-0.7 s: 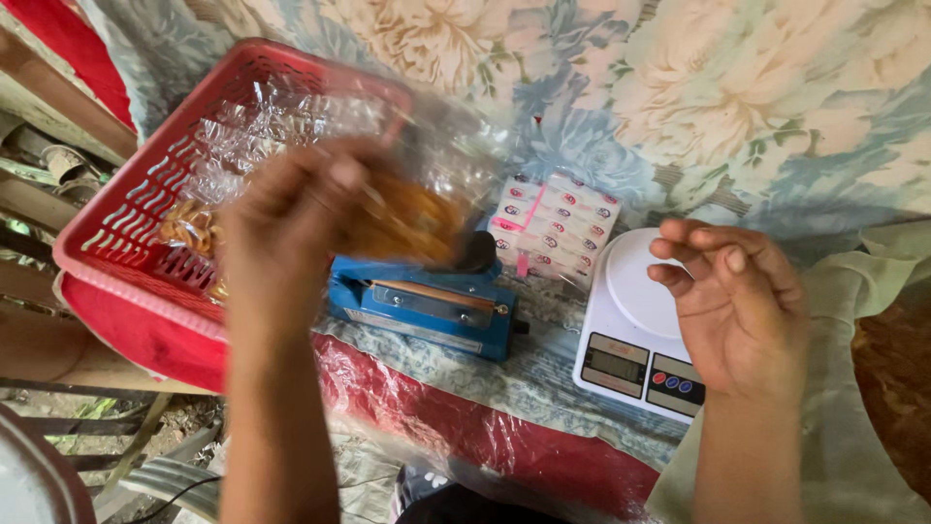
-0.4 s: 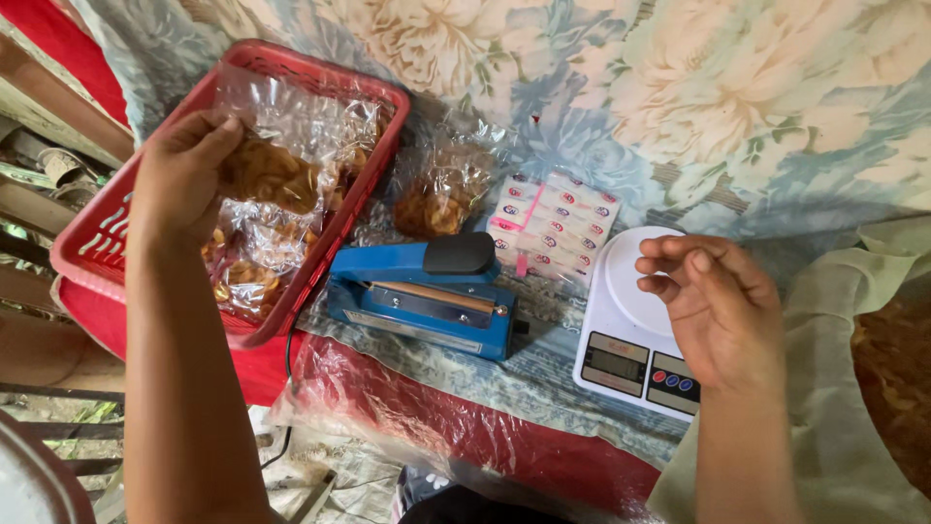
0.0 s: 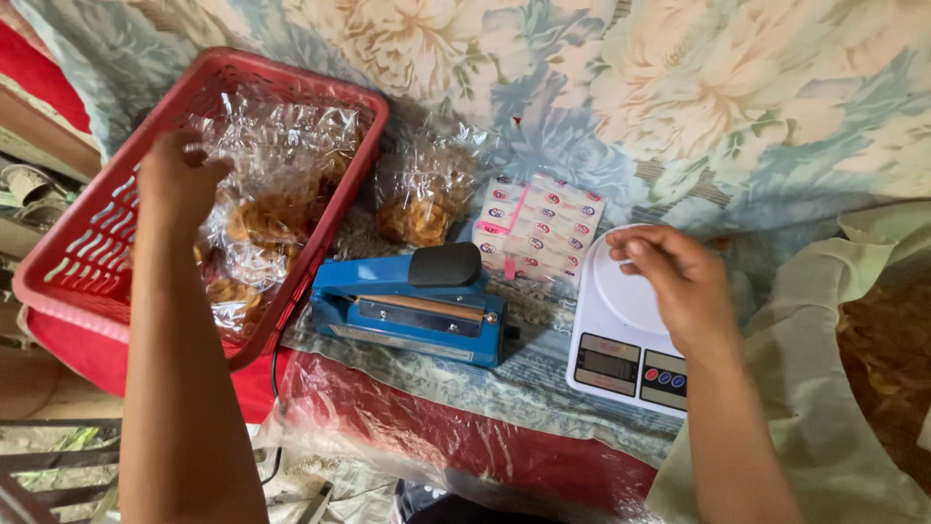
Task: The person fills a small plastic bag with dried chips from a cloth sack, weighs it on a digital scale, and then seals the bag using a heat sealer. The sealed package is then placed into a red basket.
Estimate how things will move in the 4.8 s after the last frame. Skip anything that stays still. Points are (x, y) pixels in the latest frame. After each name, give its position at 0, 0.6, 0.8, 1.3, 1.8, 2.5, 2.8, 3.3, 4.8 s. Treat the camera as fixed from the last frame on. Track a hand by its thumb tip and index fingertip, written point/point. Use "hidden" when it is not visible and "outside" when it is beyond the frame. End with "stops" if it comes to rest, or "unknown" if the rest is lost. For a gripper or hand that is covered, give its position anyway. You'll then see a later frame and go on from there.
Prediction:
small empty clear plastic bag: hidden hidden hidden (544, 249) (625, 266) (783, 293) (706, 301) (720, 291) (743, 308)
left hand: (230, 155)/(202, 127) (527, 403)/(544, 377) (575, 409)/(586, 388) (576, 370)/(589, 354) (589, 330)/(561, 289) (663, 297)/(663, 288) (678, 283)/(682, 283) (734, 270)/(732, 265) (755, 290)/(732, 288)
right hand: (633, 245)/(619, 239) (557, 280)/(554, 251) (552, 278)/(548, 248) (551, 267)/(553, 252) (668, 259)/(665, 253) (772, 311)/(791, 275) (767, 313)/(791, 283) (811, 309)/(860, 276) (767, 318)/(778, 289)

